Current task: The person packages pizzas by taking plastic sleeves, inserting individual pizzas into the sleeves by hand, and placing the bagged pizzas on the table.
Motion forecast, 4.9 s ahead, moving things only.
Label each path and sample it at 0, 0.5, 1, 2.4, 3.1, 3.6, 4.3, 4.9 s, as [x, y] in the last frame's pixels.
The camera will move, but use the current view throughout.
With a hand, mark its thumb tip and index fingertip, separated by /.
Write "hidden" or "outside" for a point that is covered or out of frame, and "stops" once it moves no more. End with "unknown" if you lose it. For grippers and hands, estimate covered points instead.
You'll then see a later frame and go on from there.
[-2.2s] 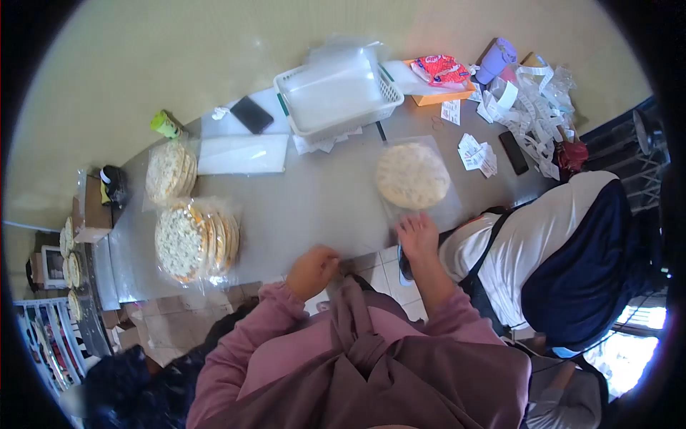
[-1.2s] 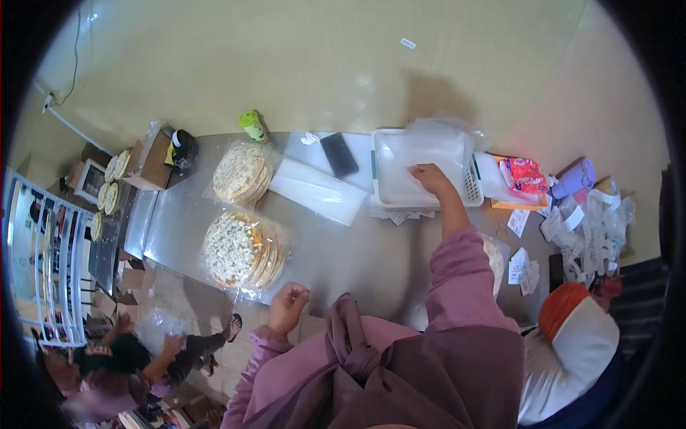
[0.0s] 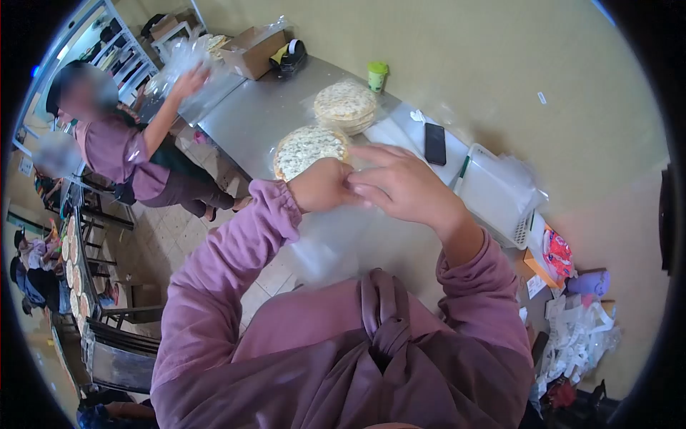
clear plastic sleeve: [334, 234] [251, 154] [241, 108] [243, 105] [238, 114] [241, 109] [396, 201] [411, 258]
film-wrapped cheese pizza: [344, 101] [344, 101] [344, 101] [362, 95] [366, 111] [391, 95] [410, 273] [380, 300]
left hand: [367, 205]/[358, 194] [219, 143]/[230, 119] [200, 109]/[209, 80] [209, 133]/[206, 100] [204, 141]/[202, 108] [205, 135]/[204, 102] [359, 184]/[396, 159] [393, 223]/[428, 216]
right hand: [366, 189]/[362, 178] [273, 87]/[266, 85] [290, 53]/[288, 49] [378, 98]/[379, 95] [375, 111]/[379, 108] [421, 107]/[415, 98] [440, 285]/[433, 260] [407, 322]/[407, 301]

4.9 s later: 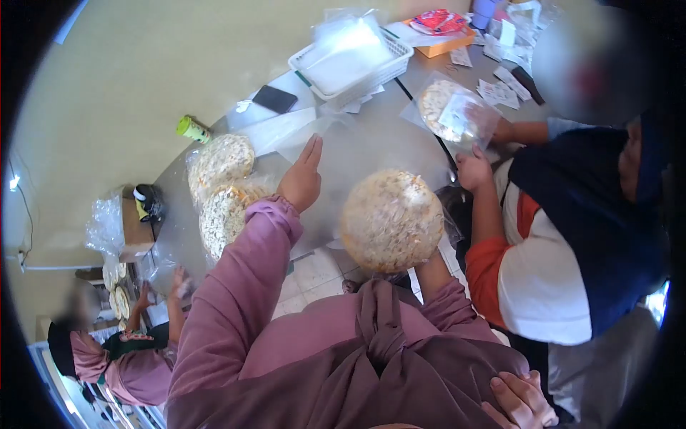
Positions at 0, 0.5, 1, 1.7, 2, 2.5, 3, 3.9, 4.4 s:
clear plastic sleeve: [359, 172] [338, 213] [361, 208] [351, 219] [354, 201] [444, 107] stops
film-wrapped cheese pizza: [391, 221] [359, 245] [361, 224] [350, 213] [355, 203] [441, 105] stops
clear plastic sleeve: hidden hidden hidden hidden hidden [347, 53] [347, 54] [238, 117] [200, 235]
left hand: [312, 175]/[319, 138] [298, 233]/[323, 211] [320, 249]/[315, 250] [334, 273]/[329, 271] [344, 271]/[341, 267] [328, 217]/[330, 216] [322, 204]/[323, 200] [239, 176]/[254, 158] [176, 220]/[181, 220]
right hand: [426, 204]/[405, 194] [390, 251]/[372, 238] [397, 218]/[378, 201] [350, 218]/[345, 203] [366, 209]/[361, 200] [455, 96]/[458, 97] [336, 93]/[343, 76] [272, 104]/[269, 119] [275, 134]/[278, 115]

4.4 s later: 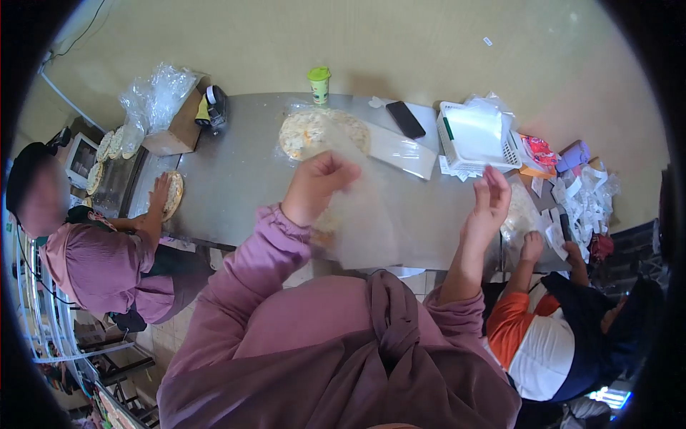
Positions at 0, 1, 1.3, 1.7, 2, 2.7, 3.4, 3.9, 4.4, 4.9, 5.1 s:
clear plastic sleeve: [356, 198] [248, 164] [232, 178] [222, 207] [220, 227] [210, 224] [217, 147] [447, 207] [444, 286] [457, 294] [453, 289]
film-wrapped cheese pizza: [330, 134] [330, 134] [330, 134] [330, 138] [330, 139] [341, 133] [413, 123] [451, 271] [425, 335] [416, 312] [433, 309]
left hand: [351, 167]/[352, 171] [202, 186]/[210, 149] [189, 198]/[192, 164] [189, 250]/[179, 215] [189, 273]/[175, 240] [177, 265]/[158, 234] [169, 185]/[148, 159] [371, 179]/[416, 145] [436, 259]/[460, 247] [420, 271]/[448, 266] [414, 277]/[441, 278]
right hand: [483, 181]/[491, 171] [235, 97]/[226, 83] [342, 99]/[359, 88] [348, 132]/[375, 133] [348, 135]/[368, 137] [370, 125]/[355, 124] [446, 127]/[426, 110] [478, 267]/[470, 248] [451, 333]/[445, 318] [435, 306]/[426, 292] [451, 304]/[443, 287]

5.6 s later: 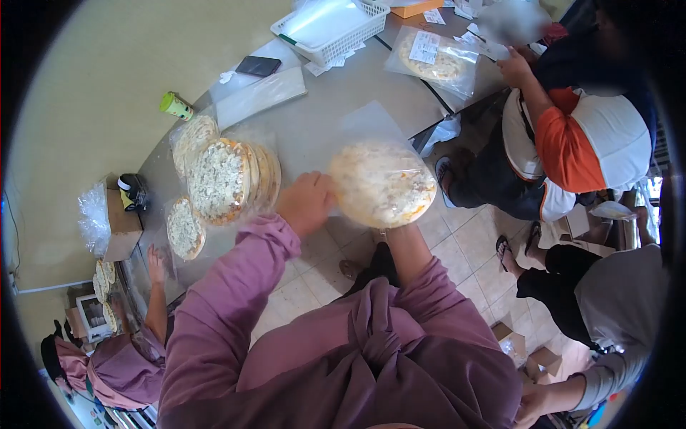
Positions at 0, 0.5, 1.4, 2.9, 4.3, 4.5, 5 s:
clear plastic sleeve: [375, 163] [363, 162] [433, 59] [440, 57] stops
film-wrapped cheese pizza: [382, 184] [360, 166] [432, 57] [439, 54] stops
clear plastic sleeve: hidden hidden outside [275, 68] [187, 160] [185, 175] [201, 298]
left hand: [329, 193]/[325, 189] [348, 222]/[344, 220] [352, 134]/[354, 132] [211, 297]/[227, 288] [152, 205]/[163, 194] [163, 230]/[184, 219] [158, 281]/[143, 263]
right hand: [403, 164]/[375, 154] [392, 168]/[375, 153] [463, 65]/[456, 63] [307, 89]/[315, 94] [218, 187]/[214, 184] [171, 178]/[183, 174] [166, 309]/[180, 286]

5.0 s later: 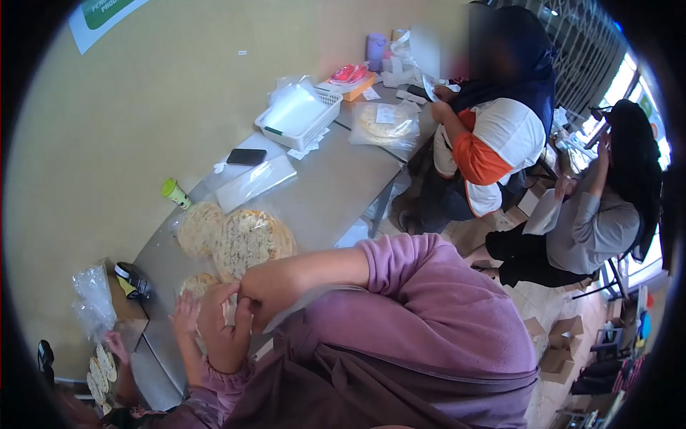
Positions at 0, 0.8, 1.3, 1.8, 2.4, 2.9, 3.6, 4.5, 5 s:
clear plastic sleeve: [295, 306] [268, 292] [244, 263] [218, 330] [147, 243] [222, 173] [333, 197] [340, 198] [339, 212]
film-wrapped cheese pizza: [202, 228] [202, 228] [202, 228] [200, 230] [193, 214] [315, 159] [377, 244] [352, 206] [339, 213]
left hand: [246, 304]/[232, 286] [216, 322]/[227, 306] [239, 340]/[237, 307] [252, 415]/[217, 409] [131, 380]/[94, 367] [198, 165]/[184, 139] [322, 191]/[334, 169] [330, 219]/[327, 218] [354, 234]/[350, 234]
right hand: [255, 331]/[264, 309] [293, 249]/[287, 248] [240, 222]/[233, 224] [209, 217]/[215, 218] [194, 193]/[192, 199] [329, 134]/[311, 136] [400, 213]/[379, 213] [375, 191]/[356, 182] [360, 202]/[344, 196]

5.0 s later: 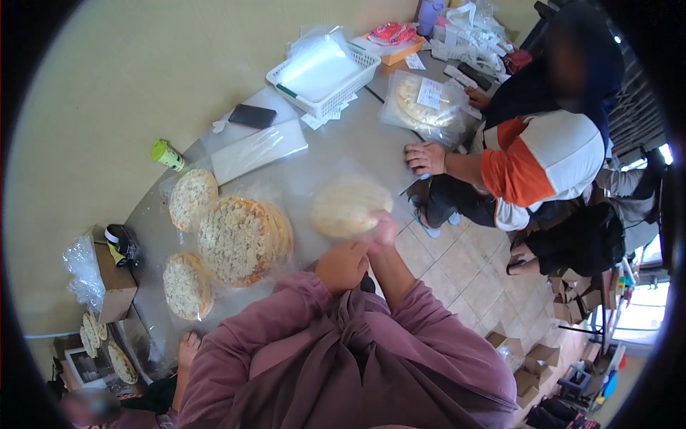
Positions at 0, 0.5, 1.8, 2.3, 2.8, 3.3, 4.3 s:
clear plastic sleeve: [352, 206] [367, 154] [433, 103] stops
film-wrapped cheese pizza: [352, 207] [366, 146] [431, 101] stops
clear plastic sleeve: hidden [327, 52] [325, 49] [319, 25] [169, 244] [179, 360] [181, 316]
left hand: [363, 255]/[359, 253] [348, 185]/[346, 178] [306, 95]/[310, 101] [289, 102]/[293, 98] [196, 215]/[189, 225] [200, 318]/[190, 316] [224, 389]/[188, 360]
right hand: [379, 209]/[361, 195] [397, 173]/[396, 173] [318, 68]/[317, 67] [351, 49]/[335, 49] [345, 107]/[340, 94] [206, 239]/[199, 242] [203, 164]/[201, 162]

